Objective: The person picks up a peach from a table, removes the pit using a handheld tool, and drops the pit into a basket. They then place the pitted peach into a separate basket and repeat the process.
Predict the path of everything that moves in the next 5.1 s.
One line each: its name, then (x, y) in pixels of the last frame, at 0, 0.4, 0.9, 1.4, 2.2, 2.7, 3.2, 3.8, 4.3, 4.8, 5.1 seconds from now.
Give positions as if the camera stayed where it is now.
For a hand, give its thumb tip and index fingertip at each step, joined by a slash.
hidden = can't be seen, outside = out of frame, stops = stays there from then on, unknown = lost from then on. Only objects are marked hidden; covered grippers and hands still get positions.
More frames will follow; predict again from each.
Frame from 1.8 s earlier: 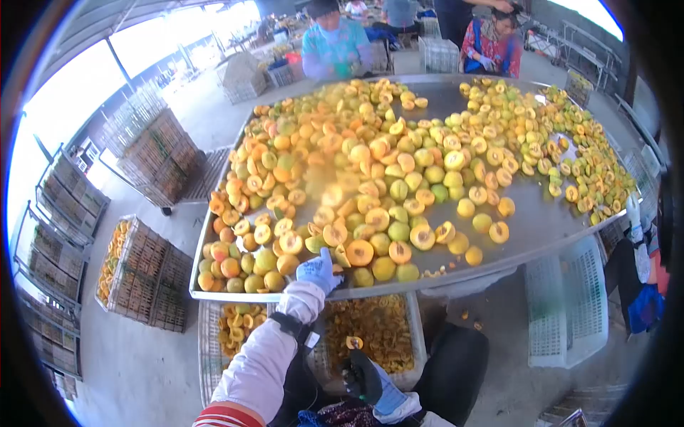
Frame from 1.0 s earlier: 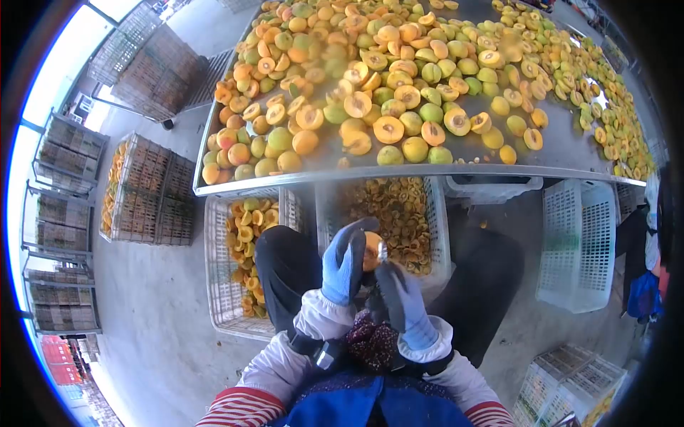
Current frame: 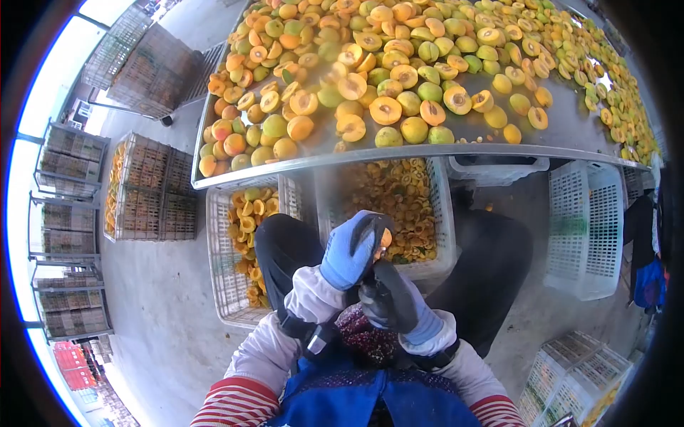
metal pitting tool: (376, 259) (384, 266) (376, 243) (391, 202) (384, 268) (387, 239) (386, 228) (383, 229) (372, 217) (374, 241) (385, 251)
orange peach half: (381, 240) (359, 250) hidden hidden hidden hidden hidden hidden hidden hidden hidden
yellow peach half: (351, 127) (351, 127) (351, 127) (370, 209) (386, 246) (245, 217) hidden hidden hidden hidden hidden
orange peach half: (300, 127) (300, 127) (300, 127) (300, 127) (300, 127) (300, 127) (297, 134) (289, 140) (351, 203) (374, 225) (391, 237)
left hand: (379, 231)/(383, 221) (331, 235)/(352, 234) (341, 142)/(316, 126) (373, 198)/(372, 193) (385, 247)/(390, 228) (259, 202)/(249, 197) (299, 140)/(279, 123) (302, 149)/(278, 144) (338, 197)/(348, 180) (362, 211)/(368, 204) (383, 223)/(398, 222)
right hand: (381, 265)/(365, 281) (391, 263)/(381, 292) (389, 249)/(372, 273) (395, 212)/(379, 232) (395, 260)/(379, 291) (395, 246)/(380, 260) (391, 233)/(376, 250) (386, 235)/(372, 252) (375, 232)/(366, 231) (373, 260)/(376, 246) (395, 251)/(387, 280)

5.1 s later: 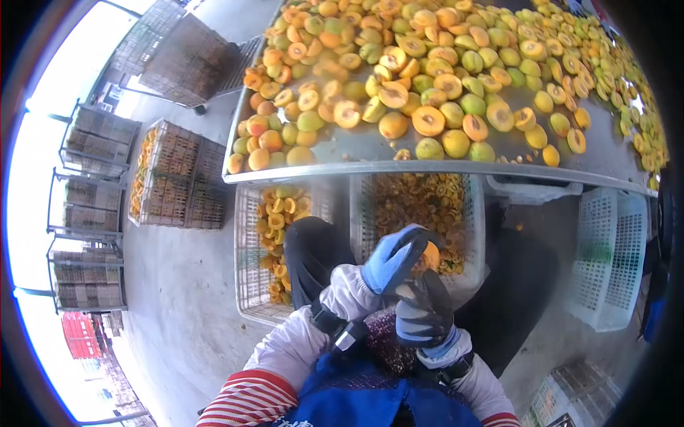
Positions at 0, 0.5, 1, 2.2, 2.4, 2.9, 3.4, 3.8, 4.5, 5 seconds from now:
metal pitting tool: (419, 271) (425, 251) (413, 239) (409, 264) (407, 273) (410, 274) (406, 289) (381, 300) (415, 250) (405, 241)
green-skinned peach half: (310, 122) (310, 122) (319, 114) (413, 250) (413, 257) (410, 259) (415, 270) (389, 268) hidden hidden
yellow-orange peach half: hidden hidden hidden (319, 137) (319, 137) (319, 137) (319, 137) (319, 137) (327, 131) (377, 230)
left hand: (420, 242)/(434, 241) (253, 198)/(246, 193) (325, 128)/(318, 105) (404, 240)/(402, 228) (408, 243)/(402, 236) (408, 250)/(411, 245) (404, 257)/(411, 254) (380, 264)/(376, 247) (336, 137)/(315, 132) (363, 247)/(377, 210)
right hand: (428, 271)/(418, 301) (435, 258)/(420, 274) (417, 247)/(400, 263) (407, 284)/(417, 264) (404, 289)/(405, 277) (417, 280)/(400, 308) (414, 286)/(402, 309) (397, 292)/(382, 324) (423, 255)/(407, 273) (406, 251)/(390, 264)

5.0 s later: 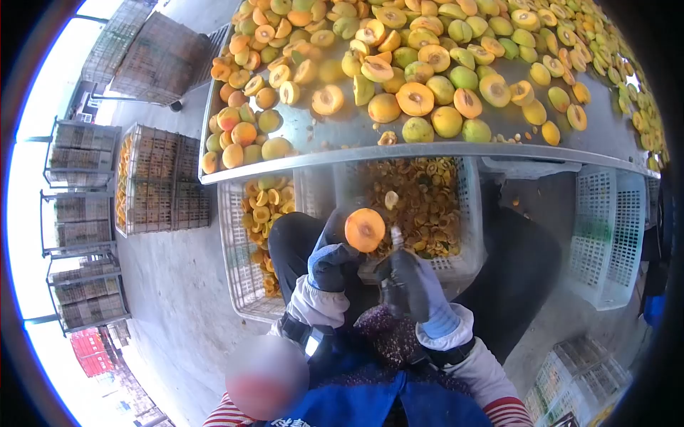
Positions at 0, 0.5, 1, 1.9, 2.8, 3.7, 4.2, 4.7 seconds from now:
metal pitting tool: (397, 239) (390, 263) (392, 287) (404, 230) (397, 274) (430, 227) (404, 239) (416, 258)
yellow-orange peach half: (364, 230) (386, 252) (402, 265) hidden hidden hidden hidden hidden
yellow peach half: (269, 121) (269, 121) (269, 121) (278, 101) (400, 255) hidden hidden hidden
orange peach half: (327, 100) (327, 100) (327, 100) (327, 100) (327, 100) (342, 93) (403, 224) (410, 245)
left hand: (349, 252)/(363, 205) (380, 250)/(378, 230) (395, 254)/(409, 246) (290, 103)/(283, 102) (391, 246)/(403, 233) (346, 106)/(328, 85) (391, 209)/(391, 196) (391, 243)/(392, 220)
right hand: (398, 250)/(381, 265) (386, 291)/(384, 273) (406, 284)/(388, 316) (412, 241)/(394, 263) (405, 282)/(384, 306) (435, 239)/(415, 255) (407, 265)/(407, 245) (412, 288)/(418, 262)

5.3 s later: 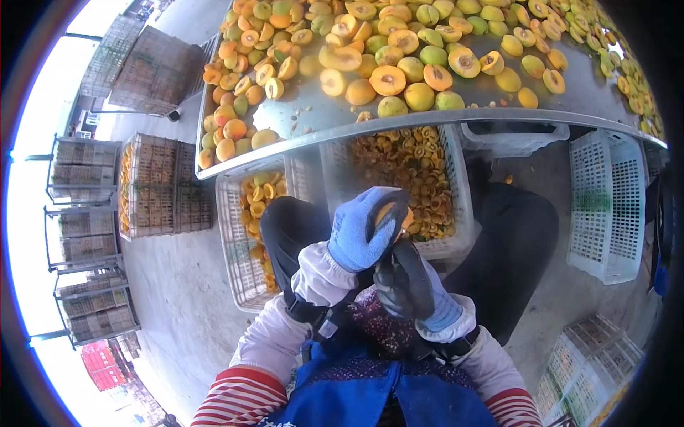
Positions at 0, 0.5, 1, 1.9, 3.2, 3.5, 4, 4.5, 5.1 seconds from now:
metal pitting tool: (398, 239) (398, 233) (385, 210) (387, 232) (383, 203) (409, 181) (385, 225) (392, 244) (403, 240)
orange peach half: (395, 219) (276, 211) hidden hidden hidden hidden hidden hidden hidden
yellow peach half: (275, 89) (275, 89) (278, 83) (386, 217) hidden hidden hidden hidden hidden
yellow-orange peach half: (332, 82) (332, 82) (332, 82) (332, 82) (335, 92) (381, 202) (376, 218) (387, 225) (402, 223)
left hand: (398, 213)/(400, 195) (273, 197)/(272, 189) (288, 89)/(273, 82) (374, 198)/(381, 198) (343, 94)/(331, 85) (376, 209)/(377, 169) (371, 211)/(364, 196) (374, 211)/(377, 207) (391, 209)/(396, 204)
right hand: (404, 244)/(383, 273) (409, 231)/(396, 260) (393, 217)/(377, 241) (388, 251)/(386, 249) (390, 211)/(374, 235) (394, 203)/(391, 198) (389, 244)/(396, 225) (390, 261)/(397, 239) (402, 256)/(399, 249)

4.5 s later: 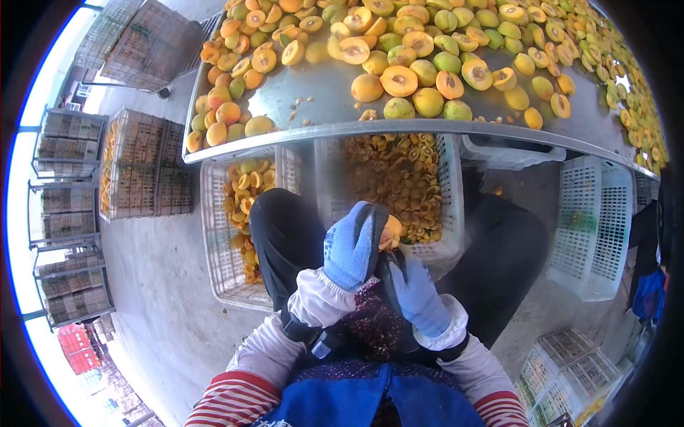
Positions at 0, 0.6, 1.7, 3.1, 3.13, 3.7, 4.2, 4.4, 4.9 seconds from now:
metal pitting tool: (389, 251) (397, 245) (392, 257) (374, 249) (375, 248) (410, 207) (400, 227) (400, 233) (407, 253)
yellow-orange peach half: (388, 232) (402, 230) (398, 242) hidden hidden hidden hidden hidden hidden
orange peach half: (367, 88) (367, 88) (367, 88) (367, 88) (367, 88) (377, 184) (397, 217) (401, 221) (410, 233)
left hand: (377, 217)/(378, 212) (394, 216)/(398, 211) (390, 233)/(396, 226) (292, 148)/(276, 134) (316, 132)/(299, 118) (371, 176)/(374, 157) (385, 204)/(391, 196) (389, 210)/(396, 200) (407, 222)/(412, 213)
right hand: (386, 268)/(394, 246) (396, 262)/(392, 254) (397, 265)/(382, 286) (389, 254)/(378, 286) (388, 253)/(376, 284) (407, 221)/(390, 236) (397, 253)/(404, 231) (396, 260)/(403, 240) (417, 248)/(402, 274)

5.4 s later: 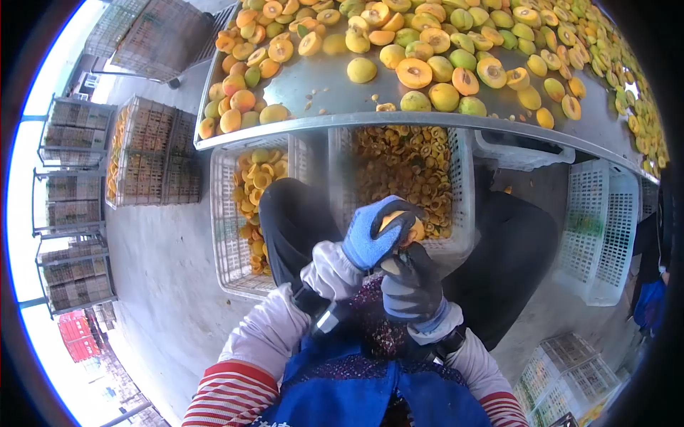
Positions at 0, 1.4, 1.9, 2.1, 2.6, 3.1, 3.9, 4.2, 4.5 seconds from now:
metal pitting tool: (400, 250) (393, 255) (428, 224) (487, 136) (555, 95) (448, 33) (456, 193) (446, 228) (401, 247)
orange peach half: (404, 228) (405, 235) (236, 198) hidden hidden hidden hidden hidden hidden
large orange peach half: (414, 73) (414, 73) (414, 73) (414, 73) (414, 73) (376, 78) (421, 221) (403, 240) (397, 231)
bunch of yellow and green peach halves: (450, 46) (450, 46) (450, 46) (450, 46) (449, 47) (408, 63) (394, 72) stops
left hand: (407, 220)/(411, 211) (387, 209)/(398, 219) (241, 195)/(232, 188) (277, 134)/(265, 122) (360, 8)/outside (357, 53)/(357, 33) (408, 244)/(415, 192) (387, 228)/(411, 216) (379, 220)/(388, 214)
right hand: (413, 243)/(401, 273) (409, 250)/(400, 282) (431, 240)/(414, 249) (484, 163)/(479, 157) (543, 73)/(552, 73) (442, 43)/(448, 38) (437, 208)/(427, 198) (414, 253)/(425, 223) (410, 272)/(414, 250)

